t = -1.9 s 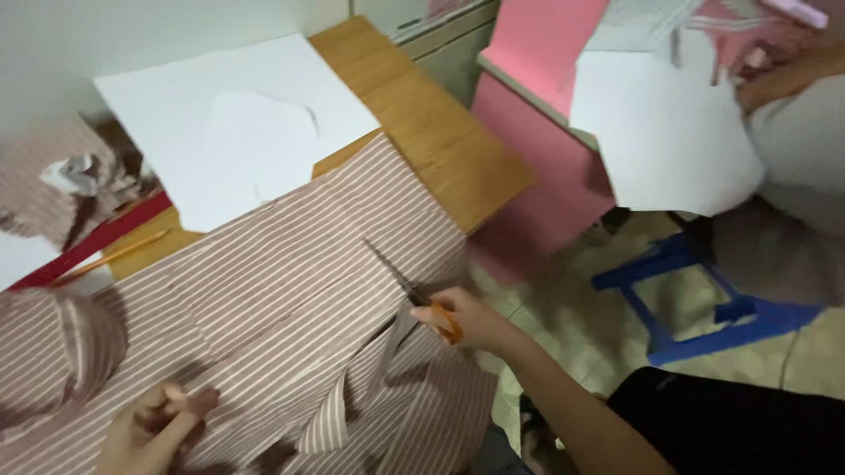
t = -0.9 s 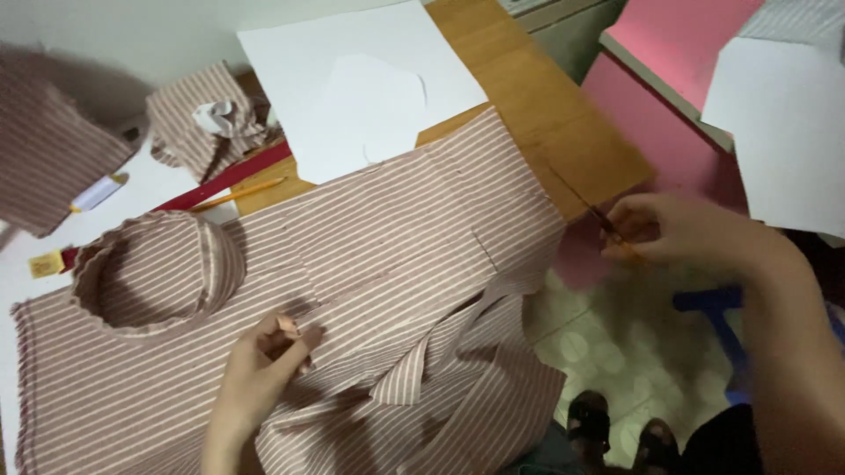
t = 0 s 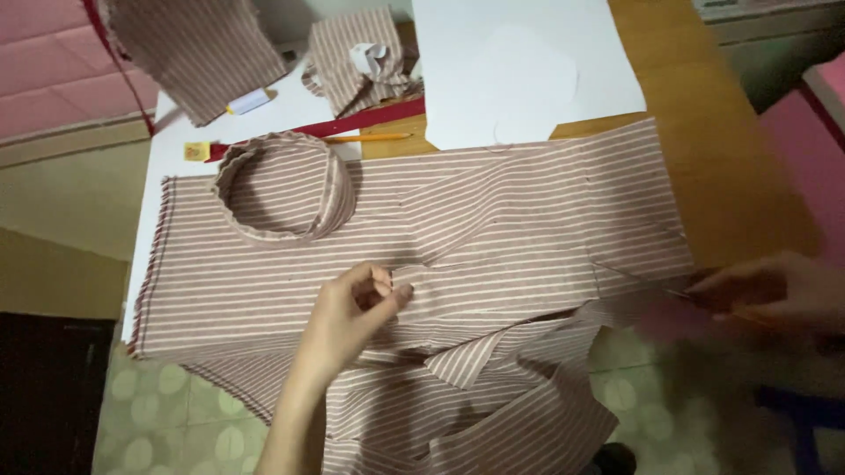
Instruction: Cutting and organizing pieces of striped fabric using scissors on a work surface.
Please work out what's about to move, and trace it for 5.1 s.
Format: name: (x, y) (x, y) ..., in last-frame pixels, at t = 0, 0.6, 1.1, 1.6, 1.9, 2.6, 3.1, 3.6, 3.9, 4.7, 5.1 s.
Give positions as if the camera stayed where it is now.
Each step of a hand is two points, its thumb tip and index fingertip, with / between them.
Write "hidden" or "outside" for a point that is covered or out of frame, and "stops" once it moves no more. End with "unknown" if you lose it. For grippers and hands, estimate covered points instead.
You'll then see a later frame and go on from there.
orange-handled scissors: (700, 298) (696, 292) (720, 295) (744, 318) (722, 318) (701, 294) (678, 254) (654, 242) stops
left hand: (408, 293)/(395, 303) (400, 287)/(384, 299) (395, 308)/(370, 282) (515, 339)/(517, 312) (533, 320)/(537, 301) (561, 301)/(554, 337) (562, 305)/(544, 348) (559, 305)/(553, 344) (557, 304)/(552, 337) (580, 312)/(585, 318) (577, 311)/(584, 318)
right hand: (715, 320)/(676, 303) (709, 304)/(677, 301) (777, 295)/(747, 282) (771, 339)/(733, 311) (741, 335)/(709, 317) (712, 310)/(691, 307) (702, 262)/(672, 264) (680, 247)/(654, 254) stops

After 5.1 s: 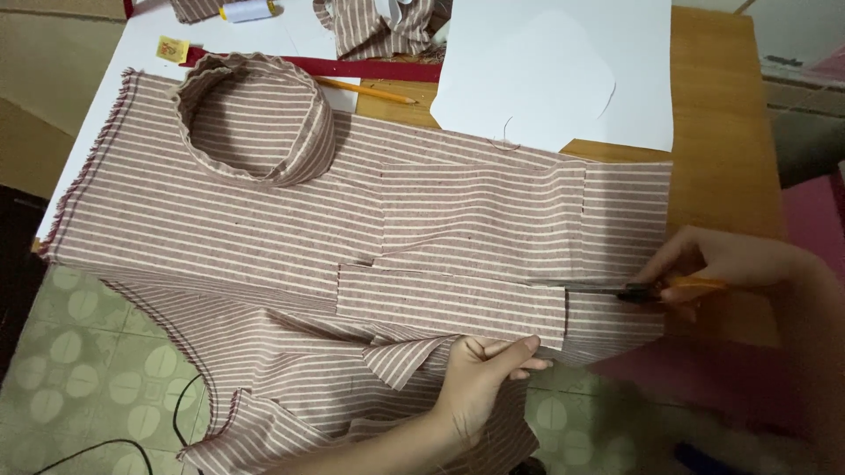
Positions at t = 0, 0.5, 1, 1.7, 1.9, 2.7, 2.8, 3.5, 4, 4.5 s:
orange-handled scissors: (634, 292) (634, 292) (631, 295) (630, 296) (631, 295) (608, 292) stops
left hand: (536, 341)/(541, 351) (535, 341)/(540, 353) (535, 341)/(541, 348) (534, 340)/(541, 350) (532, 335)/(535, 352) (500, 311)/(518, 360) (502, 310)/(502, 365) (503, 310)/(515, 363) (503, 312)/(519, 360) (504, 312)/(498, 373)
right hand: (663, 303)/(628, 302) (661, 306)/(630, 301) (660, 308)/(629, 300) (659, 309)/(627, 299) (665, 309)/(627, 300) (650, 302)/(605, 293) (644, 302)/(603, 292) (639, 302)/(606, 291) (636, 304)/(603, 289) (634, 306)/(604, 292)

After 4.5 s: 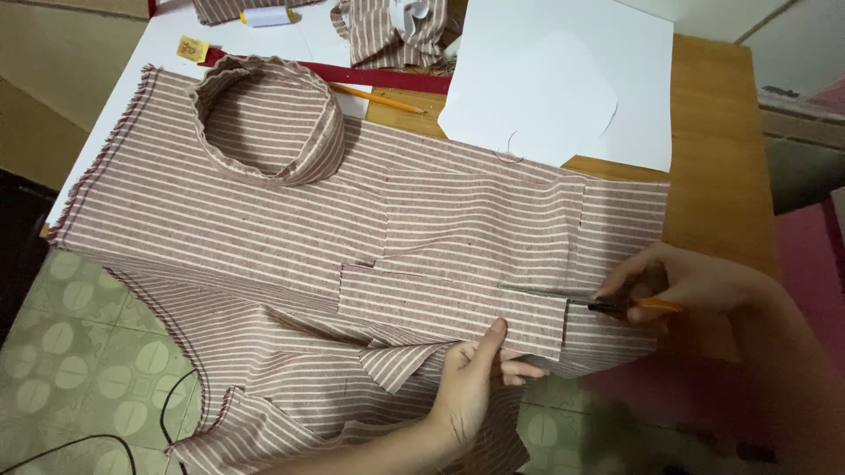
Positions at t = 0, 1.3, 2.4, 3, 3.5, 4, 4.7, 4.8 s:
orange-handled scissors: (602, 306) (610, 314) (565, 301) (564, 301) (566, 303) (559, 300) (551, 299) (549, 298)
left hand: (503, 319)/(494, 379) (462, 308)/(471, 336) (462, 309)/(456, 355) stops
right hand: (629, 320)/(600, 306) (664, 325)/(609, 318) (591, 314)/(563, 311) (585, 320)/(563, 309) (584, 323)/(564, 309) (579, 318)/(556, 309) (571, 317)/(552, 305) (569, 318)/(552, 306)

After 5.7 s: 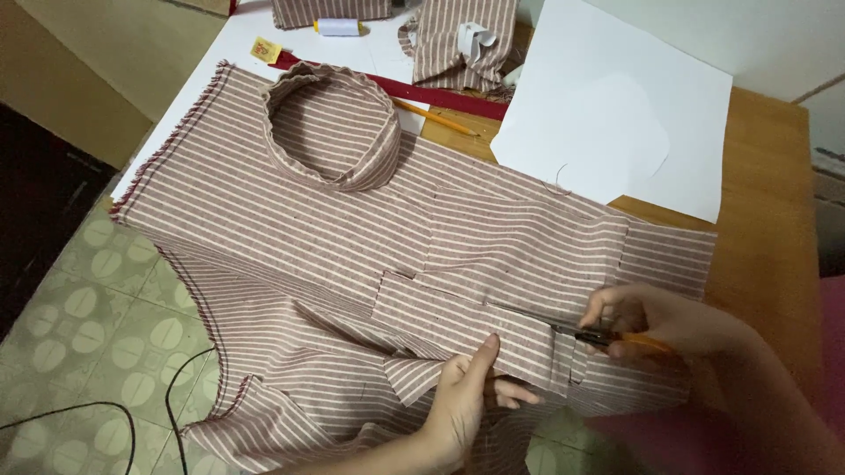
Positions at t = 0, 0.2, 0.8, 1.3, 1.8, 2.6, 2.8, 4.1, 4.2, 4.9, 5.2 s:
orange-handled scissors: (585, 335) (584, 334) (566, 326) (564, 328) (567, 332) (555, 325) (548, 323) (535, 319) stops
left hand: (498, 335)/(471, 382) (499, 337)/(471, 386) (501, 337)/(473, 384) (501, 339)/(492, 389) (503, 341)/(473, 392) (505, 344)/(516, 386) (505, 343)/(479, 395) (509, 345)/(481, 398) (508, 345)/(480, 399) (510, 345)/(480, 400) (510, 347)/(490, 403)
right hand: (605, 359)/(585, 340) (615, 356)/(582, 336) (577, 349)/(560, 334) (577, 352)/(562, 333) (576, 358)/(567, 339) (570, 355)/(551, 328) (563, 351)/(544, 325) (549, 350)/(535, 323) (547, 352)/(535, 325) (542, 352)/(527, 321) (539, 352)/(529, 324)

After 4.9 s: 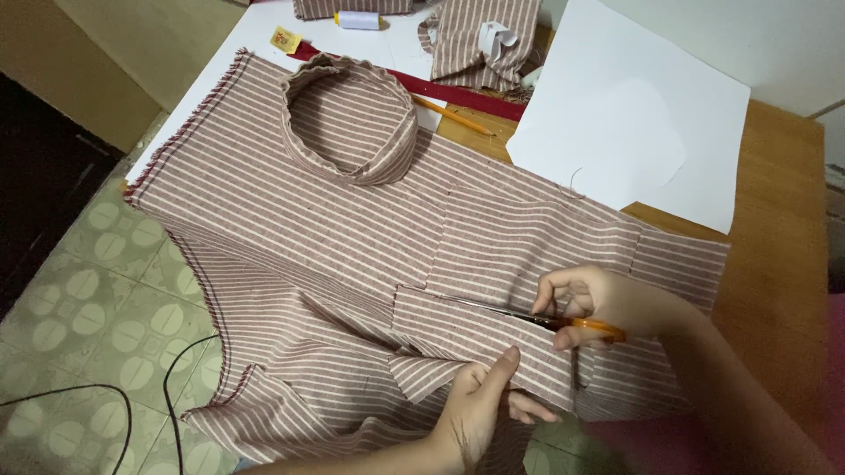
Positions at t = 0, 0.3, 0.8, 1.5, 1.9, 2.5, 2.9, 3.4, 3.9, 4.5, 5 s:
orange-handled scissors: (541, 321) (541, 321) (535, 320) (582, 274) (571, 254) stops
rectangular striped fabric strip: (485, 342) (484, 342) (485, 345) (401, 331) (391, 326) (430, 299) (452, 306) (471, 270) (458, 260) stops
left hand: (520, 346)/(488, 399) (520, 347)/(498, 402) (520, 350)/(503, 409) (377, 338)/(403, 313) (382, 338)/(412, 320) (333, 247)/(338, 246) (351, 261)/(355, 251) (364, 234)/(367, 226) (385, 231)/(377, 190) (379, 224)/(382, 206) (371, 210)/(373, 207)
right hand: (552, 354)/(537, 322) (549, 354)/(539, 326) (550, 350)/(537, 321) (580, 302)/(562, 272) (520, 356)/(493, 257) (491, 356)/(491, 358) (530, 346)/(528, 338) (552, 304)/(554, 321) (540, 303)/(571, 269) (553, 299)/(559, 284) (566, 284)/(573, 278)

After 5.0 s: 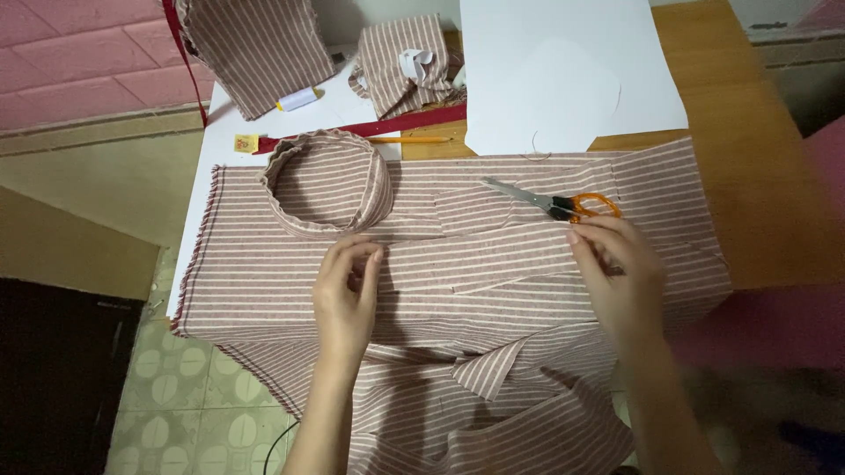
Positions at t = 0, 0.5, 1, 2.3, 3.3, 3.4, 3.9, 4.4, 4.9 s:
rectangular striped fabric strip: (475, 259) (480, 270) (472, 257) (469, 244) (472, 226) (475, 220) (476, 224) stops
left hand: (379, 253)/(379, 249) (356, 267)/(358, 261) (358, 252)/(360, 249) (406, 267)/(403, 245) (406, 254)/(396, 234) (408, 256)/(398, 236) (395, 246)/(379, 221) (391, 241)/(389, 225) (394, 238)/(397, 231)
right hand: (569, 238)/(572, 231) (602, 253)/(610, 244) (575, 232)/(573, 225) (525, 265)/(532, 226) (547, 247)/(556, 226) (547, 246)/(555, 226) (566, 225)/(574, 213) (567, 232)/(572, 205) (552, 230)/(559, 199)

